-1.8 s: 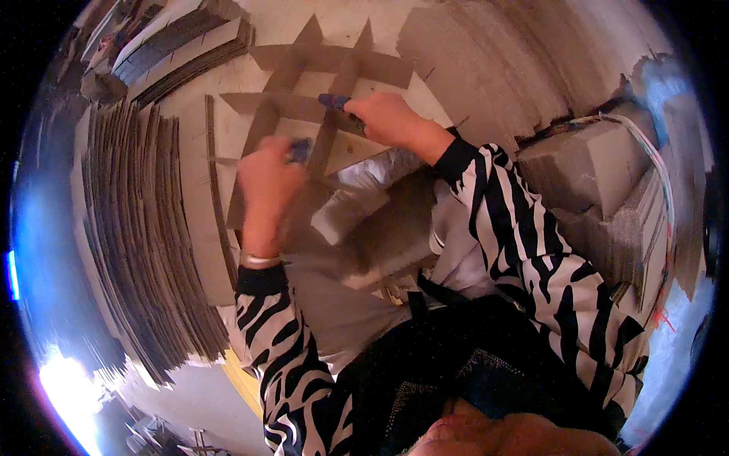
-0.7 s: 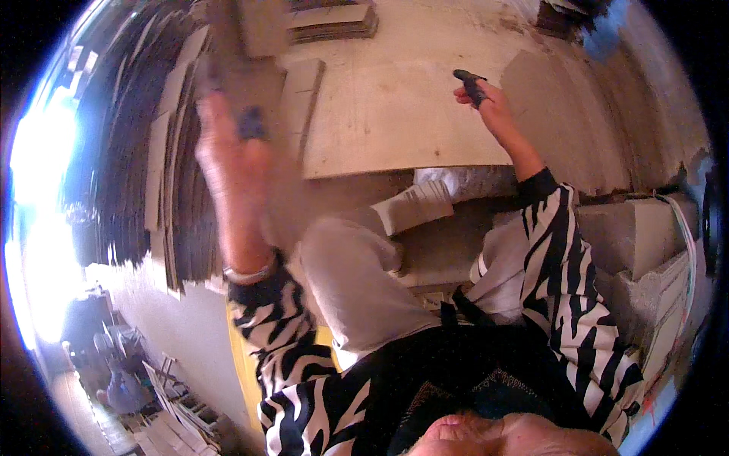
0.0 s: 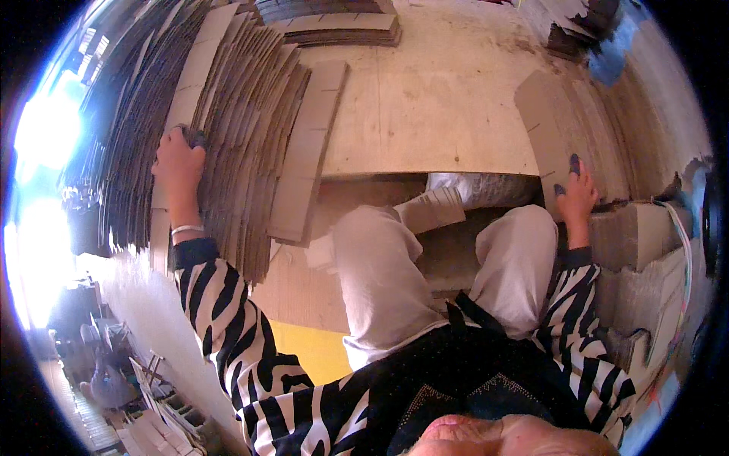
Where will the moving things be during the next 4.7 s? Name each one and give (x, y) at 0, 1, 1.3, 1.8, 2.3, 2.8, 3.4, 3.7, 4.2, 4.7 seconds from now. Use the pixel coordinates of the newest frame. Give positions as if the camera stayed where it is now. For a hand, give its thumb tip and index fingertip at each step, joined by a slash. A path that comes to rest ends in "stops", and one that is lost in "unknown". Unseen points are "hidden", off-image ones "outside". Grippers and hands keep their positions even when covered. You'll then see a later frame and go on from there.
assembled cardboard divider grid: (182, 120) (196, 90) stops
short slotted cardboard strip: (549, 142) (450, 96) (420, 87) (422, 99) (454, 100) (425, 102) (447, 95) (477, 100) (490, 88) (488, 83)
long slotted cardboard strip: (308, 150) (328, 144) (408, 154) (415, 151) (431, 159) (436, 154) (448, 149) (445, 155) (450, 146) (429, 166)
long slotted cardboard strip: hidden hidden (357, 124) (357, 124) (333, 132) (387, 139) (400, 133) (417, 136) (428, 128) (403, 137)
short slotted cardboard strip: hidden hidden hidden hidden hidden hidden hidden (558, 140) (575, 119) (427, 121)
left hand: (203, 148)/(192, 132) (354, 126)/(348, 116) (398, 133)/(399, 141) (410, 145)/(415, 147) (356, 126)/(343, 108) (382, 117)/(392, 113) (399, 107)/(390, 99) (364, 173)/(349, 151) (391, 161)/(389, 149) (381, 147)/(378, 140)
right hand: (573, 192)/(580, 174) (490, 139)/(484, 128) (460, 134)/(452, 127) (465, 145)/(458, 133) (491, 141)/(484, 126) (475, 144)/(466, 129) (491, 125)/(484, 116) (532, 133)/(538, 118) (583, 170)/(588, 156) (467, 135)/(467, 120)

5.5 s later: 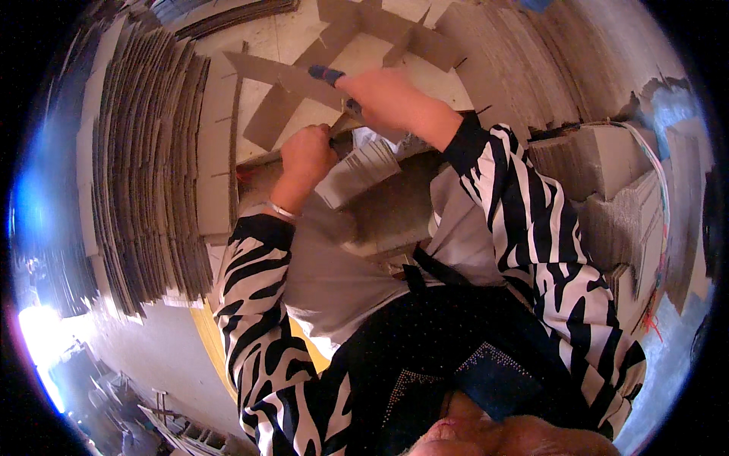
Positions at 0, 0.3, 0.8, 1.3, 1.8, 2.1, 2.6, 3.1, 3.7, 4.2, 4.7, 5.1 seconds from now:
short slotted cardboard strip: (393, 27) (395, 26) (393, 25) (394, 24) (399, 24) (392, 23) (391, 27) (390, 31) (389, 31) (379, 32) (362, 26) hidden
long slotted cardboard strip: (359, 100) (363, 103) (357, 114) (364, 116) (370, 95) (368, 96) (329, 113) (349, 119) (356, 113) (350, 109) (363, 104) (252, 95)
long slotted cardboard strip: (302, 74) (304, 75) (312, 69) (315, 76) (323, 61) (327, 57) (281, 80) (300, 81) (307, 75) (304, 75) hidden hidden
short slotted cardboard strip: (313, 89) (320, 91) (323, 91) (330, 101) (328, 98) (339, 110) (292, 140) (311, 131) (317, 125) (314, 131) hidden hidden
short slotted cardboard strip: hidden hidden hidden hidden (489, 77) (484, 64) (364, 20) (357, 52) (353, 54) (348, 66) hidden hidden
left hand: (328, 148)/(328, 137) (330, 150)/(329, 138) (281, 110)/(275, 101) (285, 123)/(283, 118) (304, 89)/(294, 63) (309, 85)/(294, 64) (268, 107)/(261, 98) (282, 103)/(279, 89) (286, 99)/(282, 90) (282, 97)/(278, 84) (374, 115)/(362, 90) (229, 100)/(221, 57)
right hand: (365, 102)/(348, 88) (382, 122)/(370, 110) (392, 129)/(377, 115) (386, 125)/(376, 118) (378, 126)/(367, 117) (480, 97)/(491, 77) (410, 50)/(411, 32) (399, 62)/(384, 46) (395, 83)/(384, 67) (376, 80)/(365, 66) (380, 67)/(374, 69) (507, 108)/(521, 87)

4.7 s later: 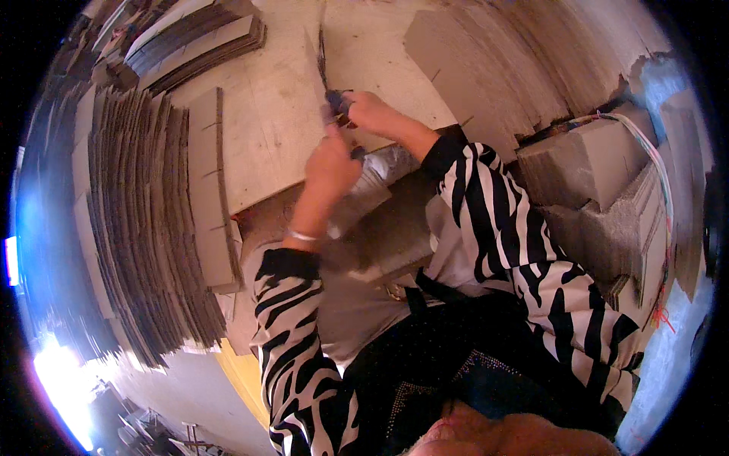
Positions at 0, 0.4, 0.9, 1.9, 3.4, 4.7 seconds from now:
long slotted cardboard strip: (336, 142) (230, 165) (84, 224) hidden hidden hidden
short slotted cardboard strip: (447, 80) (450, 83) (452, 59) (308, 78) (279, 111) (320, 92)
long slotted cardboard strip: (211, 188) (211, 188) (211, 188) (247, 154) (316, 163) (334, 155)
long slotted cardboard strip: hidden hidden hidden (207, 185) (227, 163) (279, 151)
long slotted cardboard strip: hidden hidden hidden hidden (233, 132) (251, 185)
left hand: (347, 153)/(333, 130) (209, 173)/(193, 133) (103, 264)/(93, 243) (250, 154)/(247, 151) (232, 169)/(230, 163) (238, 181)/(224, 182)
right hand: (345, 103)/(340, 106) (476, 117)/(485, 93) (479, 98)/(475, 81) (369, 113)/(361, 106) (349, 131)/(332, 122) (380, 109)/(361, 96)

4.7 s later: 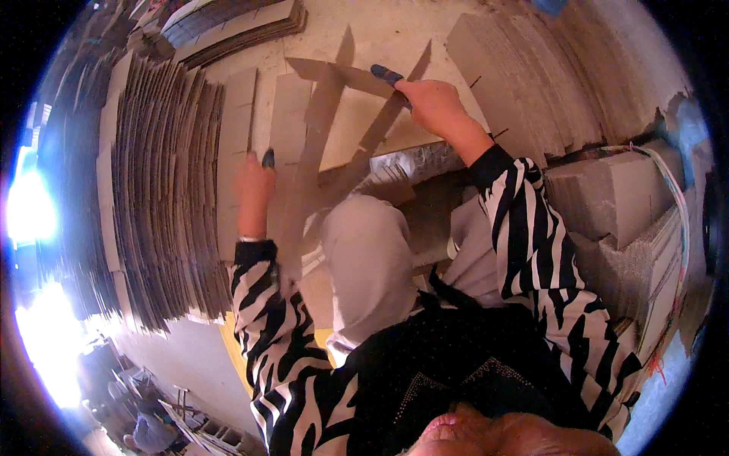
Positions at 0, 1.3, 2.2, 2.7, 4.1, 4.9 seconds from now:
short slotted cardboard strip: (362, 80) (398, 38) (390, 29) (395, 30) (398, 35) hidden
long slotted cardboard strip: (370, 142) (368, 114) (349, 157) (348, 145) (371, 137) (374, 131)
long slotted cardboard strip: (317, 131) (339, 106) (311, 132) (301, 123) (322, 102) (329, 91)
short slotted cardboard strip: (484, 85) (455, 37) (338, 106) (335, 104) (344, 144) (336, 168)
short slotted cardboard strip: hidden (433, 33) (358, 52) (358, 52) (358, 55) (411, 41)
long slotted cardboard strip: (287, 160) (240, 166) stops
left hand: (275, 155)/(261, 153) (312, 149)/(305, 140) (298, 149)/(292, 138) (324, 159)/(321, 148) (306, 124)/(300, 103) (300, 122)/(298, 106)
right hand: (420, 104)/(403, 89) (490, 63)/(492, 42) (384, 103)/(372, 86) (371, 99)/(350, 85) (404, 85)/(398, 74) (459, 41)/(462, 35)

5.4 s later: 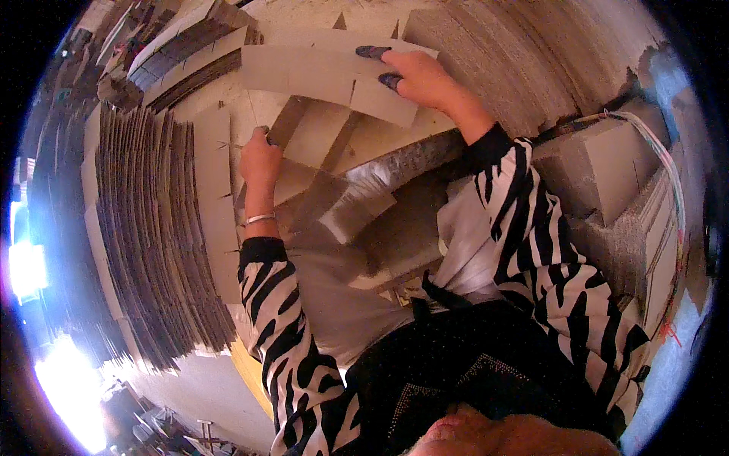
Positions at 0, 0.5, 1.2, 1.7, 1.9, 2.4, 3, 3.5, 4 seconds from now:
long slotted cardboard strip: (339, 142) (331, 150) (336, 147) (330, 146) (334, 138) (326, 141) (334, 143) (320, 147) (315, 144)
long slotted cardboard strip: (285, 123) (277, 127) (284, 122) (268, 128) (273, 134) (275, 120) (280, 123) (264, 134) hidden
short slotted cardboard strip: (313, 182) (306, 175) (313, 169) (315, 170) (324, 170) (308, 169) (308, 174) (293, 178) hidden
short slotted cardboard strip: (342, 41) (342, 41) (342, 41) (342, 41) (342, 41) (342, 41) (342, 41) (316, 55) (315, 45)
short slotted cardboard strip: (330, 82) (323, 93) (323, 98) (312, 98) (310, 93) (310, 99) (316, 108) (306, 111) (328, 94)
left hand: (268, 145)/(265, 130) (266, 145)/(261, 133) (275, 139)/(270, 136) (308, 132)/(300, 115) (326, 142)/(321, 127) (282, 117)/(272, 105) (280, 134)/(276, 127) (239, 178)/(236, 176) (315, 146)/(299, 136)
right hand: (393, 79)/(381, 63) (380, 93)/(369, 84) (387, 115)/(370, 104) (377, 115)/(359, 104) (379, 110)/(361, 97) (376, 121)/(362, 109) (370, 123)/(364, 114) (380, 65)/(378, 50) (386, 51)/(387, 37)

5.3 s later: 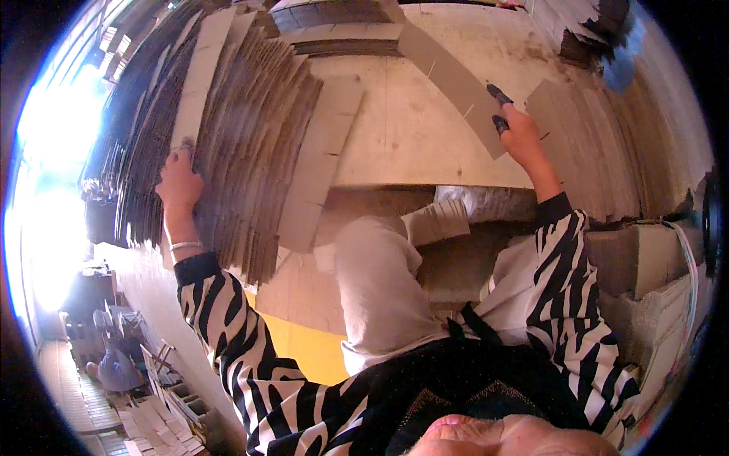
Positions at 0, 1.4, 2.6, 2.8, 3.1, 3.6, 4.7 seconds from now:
short slotted cardboard strip: (456, 85) (413, 132) (412, 119) (420, 124) (462, 107) (461, 112) (474, 98)
long slotted cardboard strip: (319, 160) (402, 175) (424, 165) (424, 167) (444, 170) (435, 167) (419, 183)
long slotted cardboard strip: hidden (316, 158) (374, 157) (379, 154) (414, 150) (405, 149) (385, 144)
short slotted cardboard strip: hidden (551, 143) (551, 143) (551, 143) (551, 143) (543, 151) (383, 165)
left hand: (191, 175)/(186, 142) (409, 156)/(415, 159) (362, 144)/(364, 146) (374, 142)/(371, 139) (387, 141)/(383, 126) (345, 208)/(343, 192) (365, 157)/(363, 150)
right hand: (503, 124)/(502, 111) (456, 167)/(446, 153) (464, 152)/(452, 139) (462, 155)/(451, 145) (498, 139)/(491, 128) (564, 195)/(571, 175) (458, 159)/(453, 145)

